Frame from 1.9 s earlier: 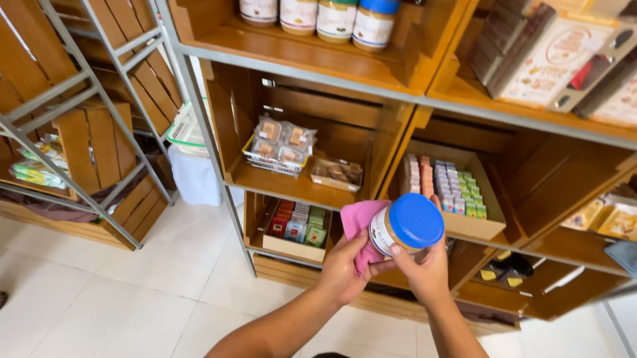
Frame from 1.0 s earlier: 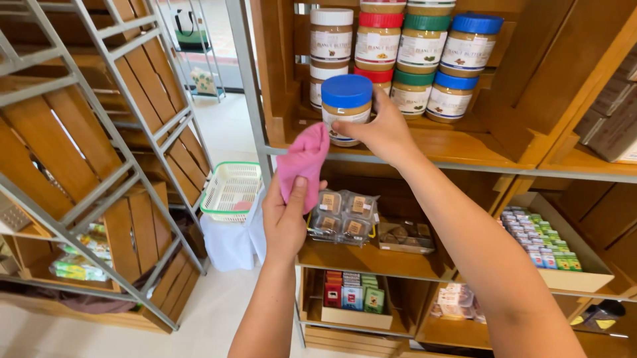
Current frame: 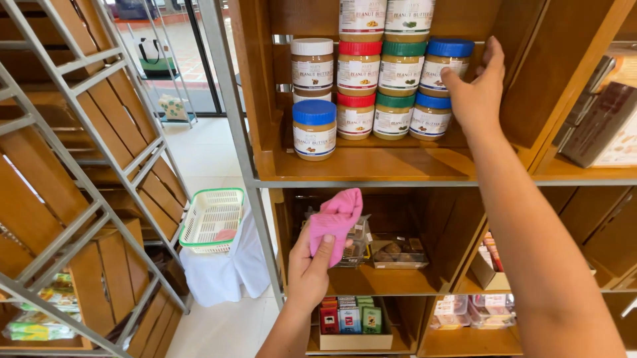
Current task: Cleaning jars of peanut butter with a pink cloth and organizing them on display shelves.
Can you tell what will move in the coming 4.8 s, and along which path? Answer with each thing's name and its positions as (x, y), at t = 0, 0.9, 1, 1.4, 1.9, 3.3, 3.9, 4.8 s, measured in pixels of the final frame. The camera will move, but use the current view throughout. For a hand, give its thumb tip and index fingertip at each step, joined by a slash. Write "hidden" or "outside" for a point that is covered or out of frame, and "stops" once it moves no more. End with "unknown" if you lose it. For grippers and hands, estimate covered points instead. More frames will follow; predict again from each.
pink cloth: (335, 223) (386, 224) (389, 226) (497, 270) (468, 267) (382, 315) (464, 319) (462, 293)
blue-lidded peanut butter jar: (445, 66) (480, 148) (483, 203) (475, 293) (465, 318) (421, 315) (485, 293) (504, 307)
left hand: (328, 234)/(333, 213) (383, 236)/(364, 206) (390, 239)/(366, 207) (474, 287)/(510, 273) (445, 291)/(475, 265) (382, 308)/(399, 288) (446, 346)/(468, 320) (467, 310)/(465, 284)
right hand: (446, 71)/(488, 37) (455, 179)/(497, 130) (465, 235)/(492, 179) (470, 315)/(471, 259) (475, 348)/(463, 289) (401, 343)/(431, 291) (479, 310)/(478, 285) (507, 329)/(521, 284)

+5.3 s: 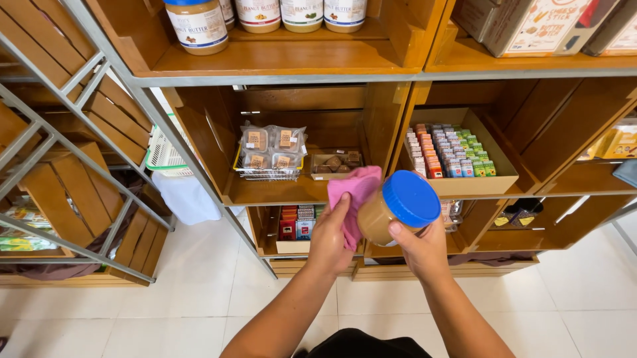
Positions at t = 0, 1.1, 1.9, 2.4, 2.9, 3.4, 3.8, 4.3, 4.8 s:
pink cloth: (352, 199) (369, 223) (398, 230) (404, 210) (369, 180) (228, 126) (193, 113) (229, 94) (212, 112)
blue-lidded peanut butter jar: (398, 208) (403, 223) (446, 222) (447, 202) (436, 161) (288, 22) outside outside (244, 8)
left hand: (345, 198)/(358, 184) (365, 209)/(387, 204) (388, 217)/(405, 204) (409, 209)/(409, 182) (365, 189)/(359, 163) (226, 139)/(213, 116) (191, 125)/(183, 100) (228, 109)/(229, 89) (210, 124)/(210, 103)
right hand: (395, 225)/(409, 186) (398, 236)/(432, 181) (450, 238)/(478, 181) (446, 223)/(466, 174) (430, 184)/(449, 121) (272, 47)/outside (256, 1)/outside outside (235, 26)/outside

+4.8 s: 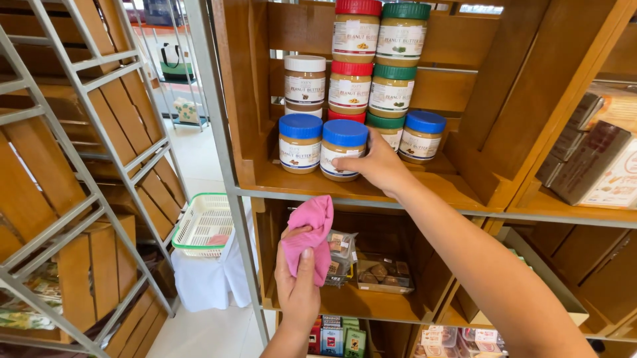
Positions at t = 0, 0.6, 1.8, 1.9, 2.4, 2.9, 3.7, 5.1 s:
pink cloth: (310, 237) (346, 261) (530, 320) (561, 357) outside outside outside outside
blue-lidded peanut butter jar: (421, 136) (425, 144) (500, 340) (509, 323) (537, 356) outside outside outside
left hand: (307, 249)/(307, 228) (338, 272)/(343, 251) (502, 337)/(528, 302) (525, 357)/(560, 332) outside outside outside outside
right hand: (334, 162)/(348, 128) (420, 145)/(449, 116) (486, 357)/(513, 307) outside/(525, 315) outside/(545, 354) outside outside outside

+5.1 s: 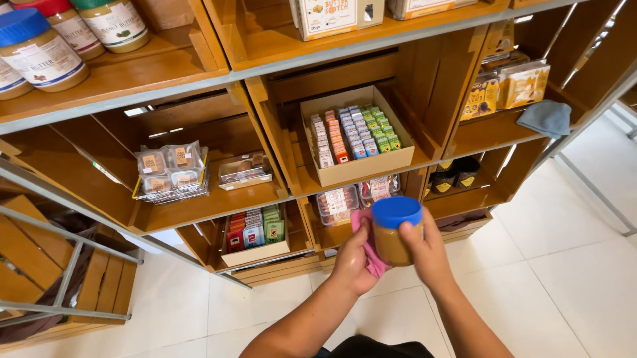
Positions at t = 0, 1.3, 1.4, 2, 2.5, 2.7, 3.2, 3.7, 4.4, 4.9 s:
pink cloth: (366, 244) (325, 205) (321, 201) (133, 101) (82, 29) (87, 32) (73, 33) (69, 35) (9, 64) outside
blue-lidded peanut butter jar: (396, 231) (367, 208) (368, 209) (242, 81) (158, 2) (175, 12) (191, 6) (184, 5) (180, 2) (174, 19)
left hand: (363, 221)/(382, 216) (319, 210)/(337, 185) (320, 213)/(330, 185) (149, 131)/(121, 90) (100, 58)/(66, 9) (103, 64)/(72, 13) (91, 67)/(55, 16) (87, 70)/(50, 20) (28, 77)/outside outside
right hand: (412, 221)/(405, 204) (357, 233)/(379, 199) (354, 229)/(377, 196) (225, 123)/(248, 64) (146, 15)/outside (161, 26)/outside (195, 20)/outside (177, 23)/outside (182, 14)/outside (41, 66)/(72, 25)

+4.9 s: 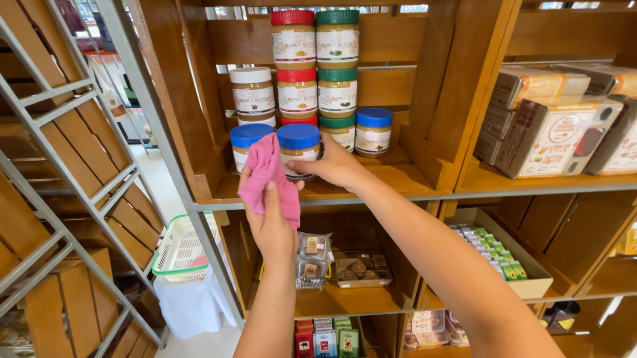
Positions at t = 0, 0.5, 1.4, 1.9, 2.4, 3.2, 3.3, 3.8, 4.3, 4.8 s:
pink cloth: (269, 179) (290, 223) (530, 317) (566, 351) (551, 339) (558, 352) (527, 332) (509, 344) (502, 342) (539, 332)
blue-lidded peanut butter jar: (300, 150) (381, 178) (510, 355) outside outside outside outside outside (549, 353) outside
left hand: (269, 182)/(254, 157) (286, 228)/(280, 197) (497, 315)/(532, 302) outside/(577, 338) outside/(548, 322) outside/(552, 341) (525, 345)/(514, 313) (509, 343)/(507, 327) (498, 338)/(514, 333) (533, 348)/(522, 319)
right hand: (290, 163)/(303, 134) (365, 207)/(401, 154) outside/(512, 330) outside/(532, 355) outside/(537, 344) outside/(536, 346) outside/(538, 347) outside/(554, 341) outside/(570, 341) outside/(558, 340)

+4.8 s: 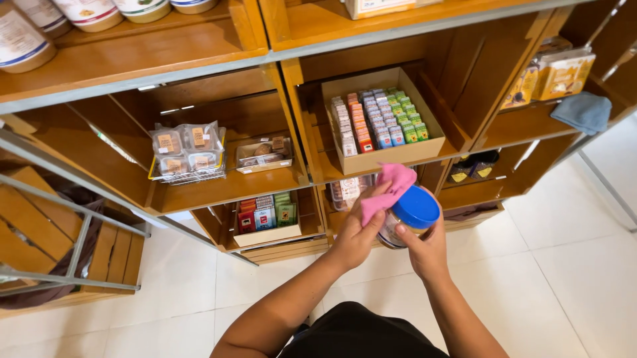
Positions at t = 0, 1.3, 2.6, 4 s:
pink cloth: (387, 191) (90, 48) outside (321, 184)
blue-lidded peanut butter jar: (20, 40) (20, 40) (20, 40) (346, 228)
blue-lidded peanut butter jar: (409, 217) outside outside outside
left hand: (375, 207)/(378, 181) (91, 65)/(78, 22) outside (308, 202)/(325, 173)
right hand: (400, 227)/(421, 194) outside (48, 23)/outside (349, 231)/(347, 207)

